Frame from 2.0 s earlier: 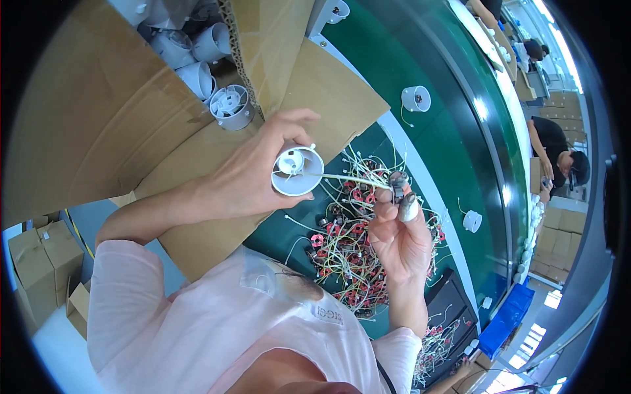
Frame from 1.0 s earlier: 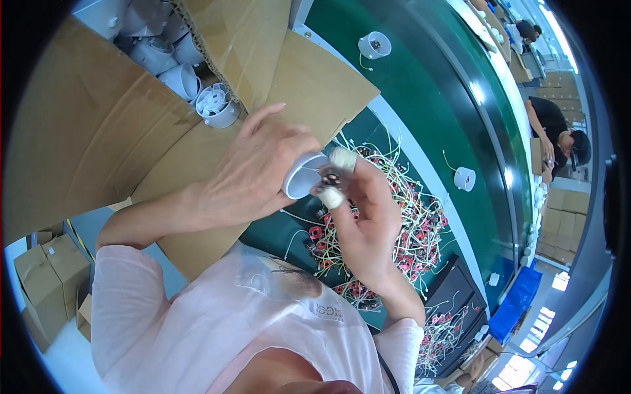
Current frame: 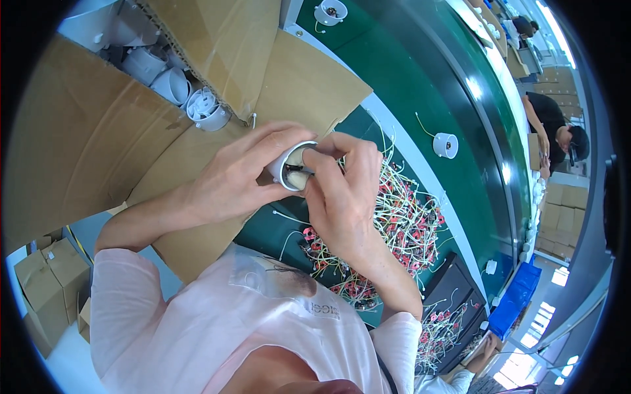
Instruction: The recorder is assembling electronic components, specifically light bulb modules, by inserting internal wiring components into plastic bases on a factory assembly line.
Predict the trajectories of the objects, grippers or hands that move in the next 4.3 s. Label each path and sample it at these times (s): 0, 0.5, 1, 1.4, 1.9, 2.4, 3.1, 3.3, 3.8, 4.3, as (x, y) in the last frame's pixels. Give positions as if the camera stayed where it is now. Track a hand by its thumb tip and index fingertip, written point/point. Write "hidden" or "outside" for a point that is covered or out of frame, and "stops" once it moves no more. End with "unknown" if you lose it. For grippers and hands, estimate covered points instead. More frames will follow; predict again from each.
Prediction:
white plastic housing: (295, 165) (306, 161) outside outside outside outside outside outside hidden hidden
wired coil component: (297, 168) (306, 159) (350, 89) (378, 49) (378, 49) (378, 49) (378, 49) hidden hidden hidden
white plastic housing: (207, 108) (207, 108) (203, 112) (219, 133) (203, 124) (267, 155) (282, 145) (285, 148) (283, 146) (295, 175)
wired coil component: hidden hidden hidden hidden (338, 195) (375, 211) (365, 200) (357, 192) (345, 221) (317, 187)
left hand: (294, 185)/(311, 131) (300, 186)/(316, 131) (194, 138)/(207, 112) (204, 159)/(232, 130) (189, 144)/(221, 117) (267, 196)/(283, 125) (290, 188)/(295, 108) (288, 187)/(302, 118) (288, 178)/(298, 110) (286, 188)/(308, 143)
right hand: (318, 176)/(310, 156) (322, 163)/(323, 147) (392, 119)/(387, 103) (351, 195)/(342, 179) (353, 203)/(345, 181) (379, 218)/(374, 199) (367, 222)/(373, 186) (360, 216)/(364, 179) (340, 223)/(347, 200) (323, 200)/(317, 173)

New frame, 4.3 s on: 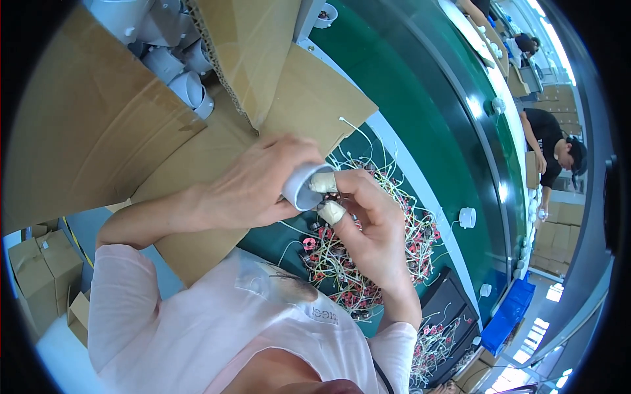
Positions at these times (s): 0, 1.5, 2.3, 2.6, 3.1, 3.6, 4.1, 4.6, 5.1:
white plastic housing: (308, 186) (318, 203) (401, 95) (401, 95) (401, 95) (401, 95) (401, 95) (401, 95) hidden
wired coil component: (328, 198) (320, 197) hidden hidden (379, 56) (379, 56) (379, 56) hidden hidden
white plastic housing: hidden hidden hidden (235, 155) (237, 184) (240, 186) (283, 179) (286, 186) (286, 179)
wired coil component: hidden hidden hidden (343, 194) (405, 196) (438, 138) (477, 225) (422, 173) (402, 150)
left hand: (296, 198)/(322, 158) (311, 213)/(336, 173) (233, 95)/(247, 76) (224, 155)/(242, 121) (235, 212)/(270, 175) (236, 211)/(271, 170) (279, 235)/(309, 167) (272, 226)/(312, 159) (274, 225)/(313, 153)
right hand: (332, 211)/(328, 185) (327, 206)/(335, 192) (400, 144)/(399, 129) (348, 200)/(342, 189) (412, 201)/(406, 183) (435, 146)/(431, 136) (474, 227)/(477, 192) (424, 190)/(425, 150) (400, 169)/(404, 129)

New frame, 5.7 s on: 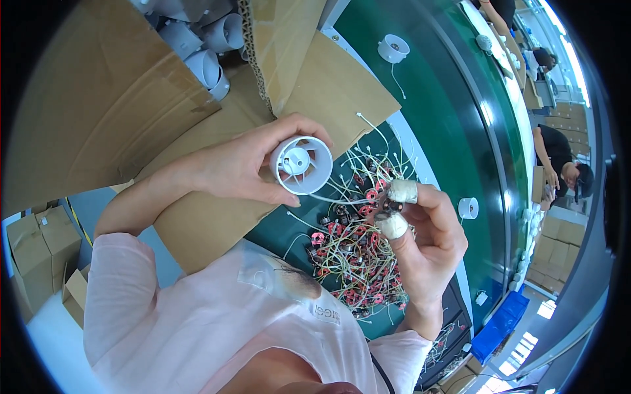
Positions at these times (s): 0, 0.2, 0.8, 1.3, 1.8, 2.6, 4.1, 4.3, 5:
white plastic housing: (302, 164) (306, 167) (312, 173) (315, 167) (423, 103) (357, 4) (357, 4) (357, 4) hidden
wired coil component: (389, 206) (399, 184) (319, 179) (316, 166) (366, 115) (409, 74) hidden hidden hidden
white plastic housing with wire: (468, 208) (468, 208) (468, 208) (468, 208) (468, 208) (458, 119) (417, 39) stops
white plastic housing: hidden hidden hidden hidden hidden hidden (279, 130) (288, 151) (326, 140)
wired coil component: hidden hidden hidden hidden hidden hidden (447, 199) (435, 205) (421, 209)
left hand: (292, 205)/(328, 146) (296, 199)/(327, 145) (300, 194)/(330, 138) (304, 191)/(327, 138) (256, 59)/(268, 49) (276, 59)/(286, 39) (271, 157)/(263, 111) (284, 171)/(286, 118) (324, 162)/(347, 109)
right hand: (378, 221)/(395, 188) (383, 199)/(396, 172) (333, 188)/(331, 164) (334, 178)/(333, 158) (435, 110)/(436, 101) (459, 161)/(458, 156) (444, 208)/(456, 179) (431, 222)/(448, 187) (411, 221)/(424, 188)

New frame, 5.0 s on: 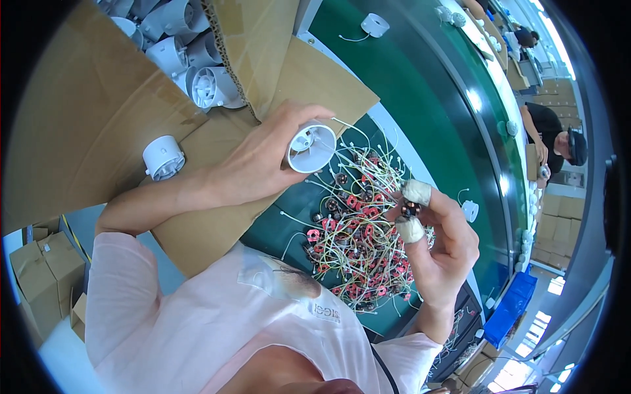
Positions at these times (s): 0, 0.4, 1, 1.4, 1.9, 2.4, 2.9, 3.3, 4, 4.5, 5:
white plastic housing: (311, 148) (317, 150) (316, 155) (322, 163) (343, 178) (345, 172) (320, 165) (462, 154) (454, 117) stops
wired coil component: (411, 209) (408, 192) (326, 220) (383, 216) (362, 180) (334, 171) (314, 162) hidden hidden hidden hidden
white plastic housing: (164, 158) (164, 158) (164, 158) (164, 158) (164, 158) (164, 158) (164, 158) (166, 159) (269, 146) (288, 150) (306, 168)
left hand: (311, 170)/(328, 114) (302, 165)/(337, 114) (309, 179)/(331, 127) (306, 183)/(343, 132) (319, 187)/(353, 144) (320, 188)/(349, 140) (310, 187)/(333, 135) (180, 182)/(172, 146) (253, 168)/(277, 126) (272, 178)/(285, 109) (293, 199)/(323, 142)
right hand: (402, 222)/(412, 187) (402, 207)/(408, 172) (353, 246)/(338, 227) (394, 224)/(383, 203) (362, 200)/(359, 167) (337, 185)/(345, 164) (323, 172)/(332, 155) (468, 158)/(473, 154) (338, 213)/(345, 206) (375, 208)/(380, 191) (334, 215)/(330, 198)

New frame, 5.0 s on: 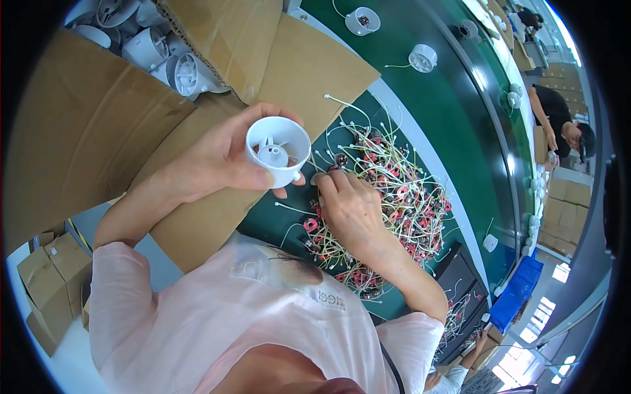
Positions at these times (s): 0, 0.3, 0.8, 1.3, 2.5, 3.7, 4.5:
white plastic housing: (277, 151) (282, 145) (292, 142) (297, 129) (303, 151) (301, 140) (365, 17)
wired coil component: hidden (332, 187) (412, 177) (410, 141) (328, 154) (303, 139) (364, 19)
white plastic housing: (196, 75) (196, 75) (196, 75) (196, 75) (196, 75) (196, 75) (193, 120)
left hand: (269, 183)/(304, 124) (278, 182)/(303, 118) (294, 187)/(314, 120) (296, 167)/(309, 96) (302, 173)/(318, 117) (304, 164)/(315, 108) (183, 141)/(205, 98)
right hand: (327, 199)/(321, 182) (339, 193)/(336, 176) (404, 178)/(403, 163) (411, 152)/(406, 120) (327, 167)/(326, 139) (314, 146)/(319, 130) (345, 172)/(340, 156)

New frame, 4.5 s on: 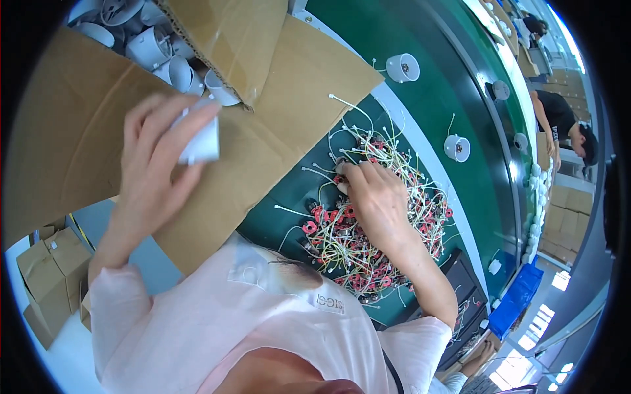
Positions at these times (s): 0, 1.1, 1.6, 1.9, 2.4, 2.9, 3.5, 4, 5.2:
white plastic housing: (196, 132) (287, 142) (330, 154) (353, 168) (382, 174) (386, 169) (381, 172) (366, 169) (443, 87)
wired coil component: hidden (332, 167) (455, 192) (465, 175) (466, 167) (462, 175) (415, 182) (382, 174) hidden
left hand: (186, 151)/(208, 110) (286, 171)/(308, 116) (325, 181)/(351, 131) (352, 194)/(374, 143) (378, 209)/(403, 158) (389, 204)/(409, 156) (381, 193)/(404, 154) (363, 188)/(389, 148) (257, 88)/(275, 74)
right hand: (347, 183)/(343, 168) (342, 178)/(337, 165) (457, 201)/(451, 177) (478, 189)/(462, 159) (480, 179)/(464, 152) (464, 186)/(461, 162) (416, 191)/(419, 172) (385, 181)/(390, 166) (385, 161)/(381, 150)

